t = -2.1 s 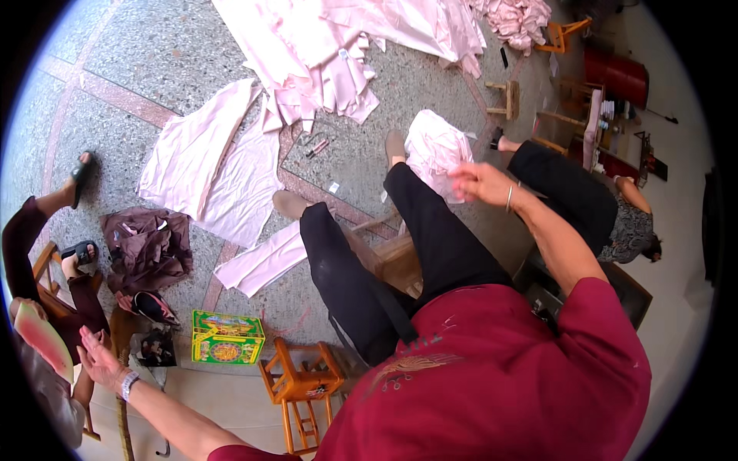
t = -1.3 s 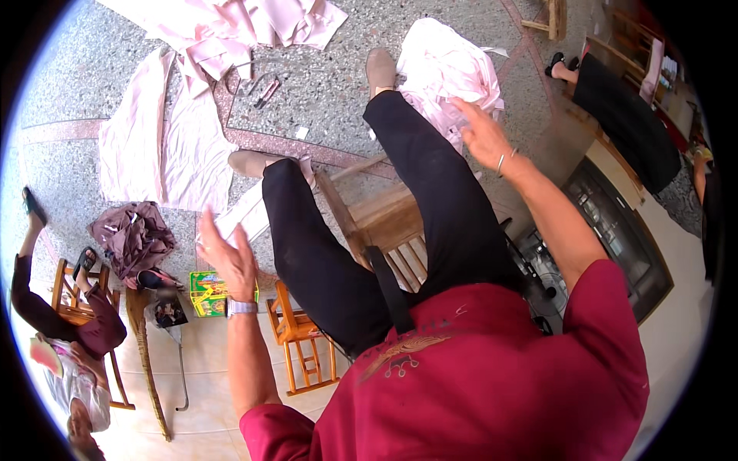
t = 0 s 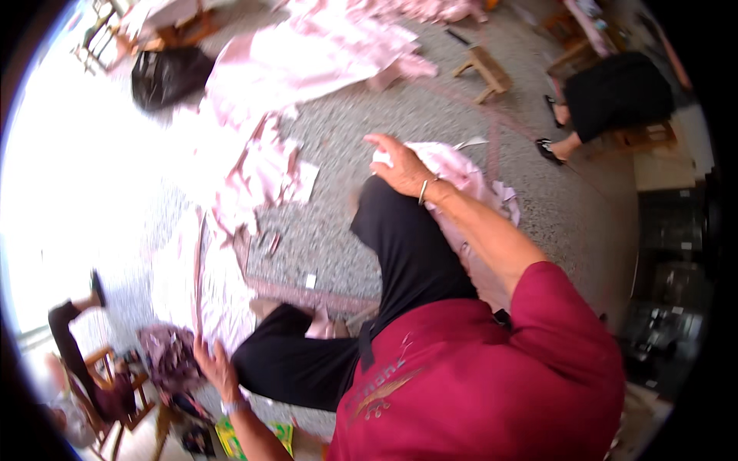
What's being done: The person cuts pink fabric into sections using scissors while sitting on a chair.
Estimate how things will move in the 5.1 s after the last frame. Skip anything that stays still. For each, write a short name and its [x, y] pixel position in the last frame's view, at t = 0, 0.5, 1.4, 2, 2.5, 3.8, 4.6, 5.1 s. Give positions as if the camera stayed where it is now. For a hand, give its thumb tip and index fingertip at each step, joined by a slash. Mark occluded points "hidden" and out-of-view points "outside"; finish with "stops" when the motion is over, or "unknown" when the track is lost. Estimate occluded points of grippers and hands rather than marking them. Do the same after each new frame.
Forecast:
left hand: [214, 343]/[197, 335] [253, 377]/[225, 355] [247, 323]/[220, 312] [237, 321]/[214, 307] [238, 254]/[213, 237] [234, 268]/[228, 266] [245, 335]/[233, 329] [279, 341]/[240, 339]
right hand: [375, 165]/[371, 140] [427, 226]/[409, 200] [380, 179]/[381, 162] [364, 194]/[369, 175] [369, 190]/[378, 172] [396, 177]/[402, 169] [424, 177]/[431, 172] [456, 196]/[457, 187]

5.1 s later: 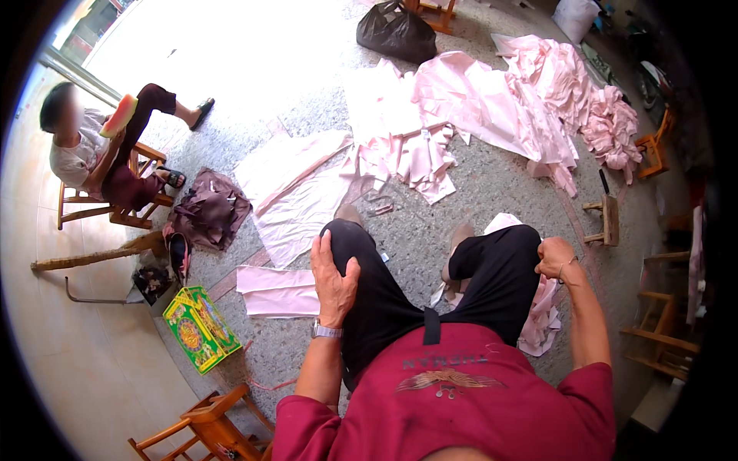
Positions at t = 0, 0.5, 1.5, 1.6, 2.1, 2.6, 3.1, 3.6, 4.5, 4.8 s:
left hand: [352, 261]/[325, 233] [347, 277]/[324, 243] [369, 326]/[371, 312] stops
right hand: [540, 270]/[546, 264] [528, 245]/[527, 244] [526, 220]/[522, 218] [526, 218]/[521, 215] [523, 216]/[519, 214] [523, 219]/[520, 216] [523, 219]/[520, 217] [524, 219]/[521, 217] [521, 226]/[517, 223] [518, 230]/[515, 227]

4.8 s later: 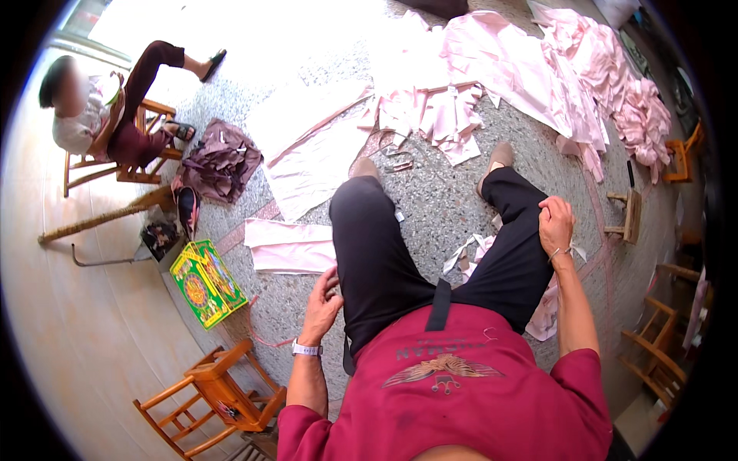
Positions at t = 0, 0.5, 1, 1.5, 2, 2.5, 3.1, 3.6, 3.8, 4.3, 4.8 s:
pale pink garment piece: hidden [558, 239] [558, 239] [558, 239] [558, 239] [558, 239] [553, 235] [590, 243] [614, 262] [661, 317] [674, 220]
left hand: [339, 296]/[334, 267] [325, 210]/[317, 188] [321, 190]/[315, 181] [322, 177]/[315, 170] [325, 161]/[315, 158] [336, 147]/[325, 142] [346, 157]/[331, 150] [386, 153]/[386, 136] [491, 177]/[503, 163] [589, 261]/[587, 256] unknown
right hand: [546, 210]/[544, 207] [540, 209]/[539, 204] [573, 278]/[572, 276] [504, 285]/[503, 278] [492, 274]/[490, 272] [484, 270]/[483, 266] [519, 249]/[519, 244] [576, 276]/[574, 274] [618, 296]/[618, 291] unknown

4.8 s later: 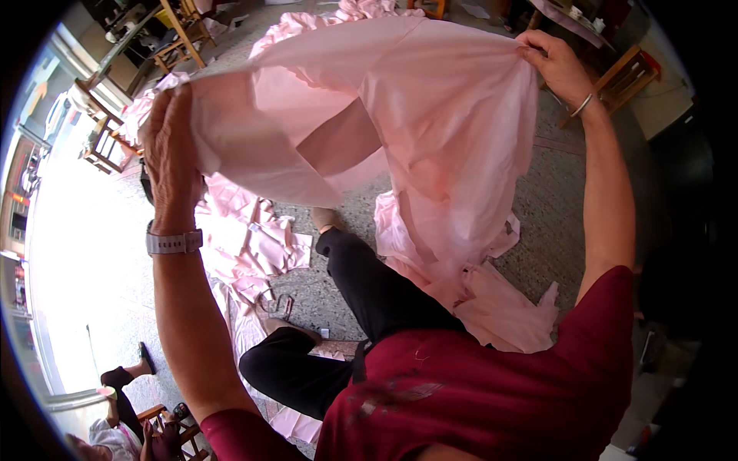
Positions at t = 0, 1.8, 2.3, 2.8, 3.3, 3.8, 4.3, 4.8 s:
pale pink garment piece: [392, 109] [200, 193] [216, 227] [304, 312] [329, 326] [336, 327] [323, 325] [333, 324]
left hand: [182, 85]/[197, 88] [70, 277]/[78, 274] [83, 339]/[85, 330] [241, 454]/[241, 453] outside outside outside outside
right hand: [520, 50]/[520, 49] outside [297, 66]/[297, 49] [408, 341]/[397, 341] [373, 381]/[361, 387] [362, 391]/[351, 395] [384, 345]/[382, 344] [423, 327]/[414, 331]

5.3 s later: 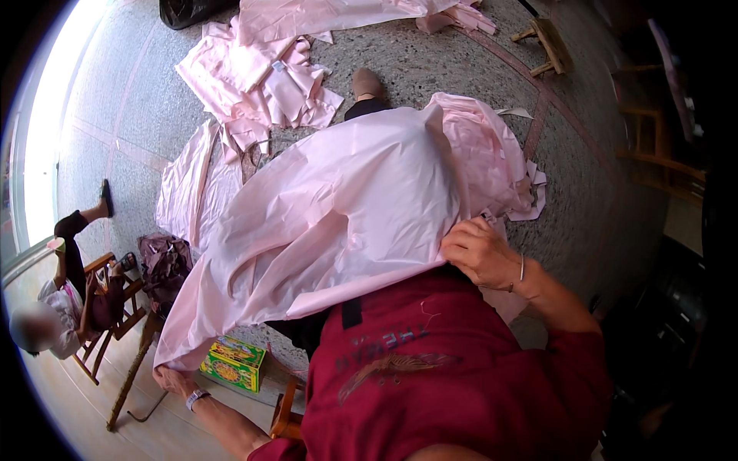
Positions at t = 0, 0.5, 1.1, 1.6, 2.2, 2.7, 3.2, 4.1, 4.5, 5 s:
pale pink garment piece: [334, 219] [345, 209] [331, 214] [333, 214] [342, 233] [324, 233] [271, 107] [349, 8] [339, 179] [357, 176]
left hand: [156, 364]/[155, 360] [282, 305]/[254, 273] [226, 332]/[223, 328] [209, 336]/[207, 340] [230, 349]/[229, 355] [215, 332]/[214, 327] [125, 189]/[136, 184] [135, 71]/[143, 48] [230, 260]/[237, 247] [298, 256]/[295, 242]
right hand: [453, 258]/[449, 257] [465, 245]/[459, 241] [448, 243]/[441, 237] [460, 230]/[460, 228] [475, 266]/[475, 260] [472, 205]/[463, 203] outside unknown

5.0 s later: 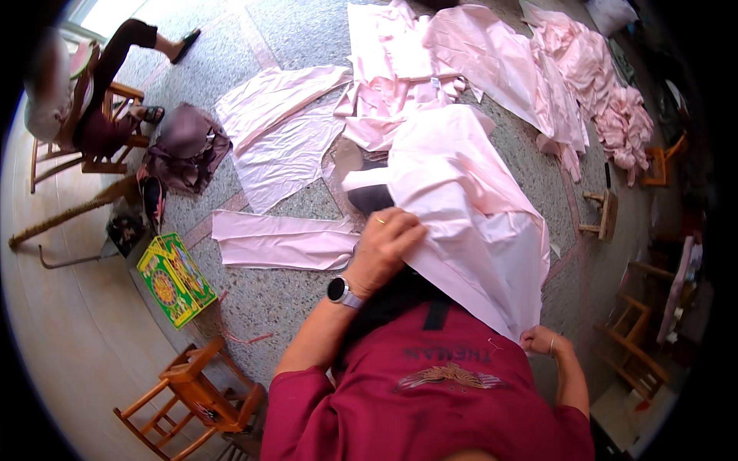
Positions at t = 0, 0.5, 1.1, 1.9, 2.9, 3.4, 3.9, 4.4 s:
pale pink garment piece: [467, 213] [448, 200] [442, 190] [457, 174] [486, 226] [466, 224] [481, 229] [512, 276]
small red-handled scissors: hidden hidden hidden [348, 128] [643, 243] [507, 295] [545, 298] [568, 322]
left hand: [405, 239]/[420, 227] [383, 257]/[404, 239] [368, 171]/[363, 170] [345, 134]/[344, 130] [424, 244]/[450, 213] [378, 254]/[405, 243] [337, 214]/[358, 205] [350, 295]/[356, 278]
right hand: [520, 350]/[519, 348] [515, 223]/[511, 207] [533, 220]/[530, 210] [523, 206]/[523, 196] [640, 240]/[647, 240] [501, 296]/[499, 294] [529, 295]/[528, 295] [552, 322]/[553, 324]

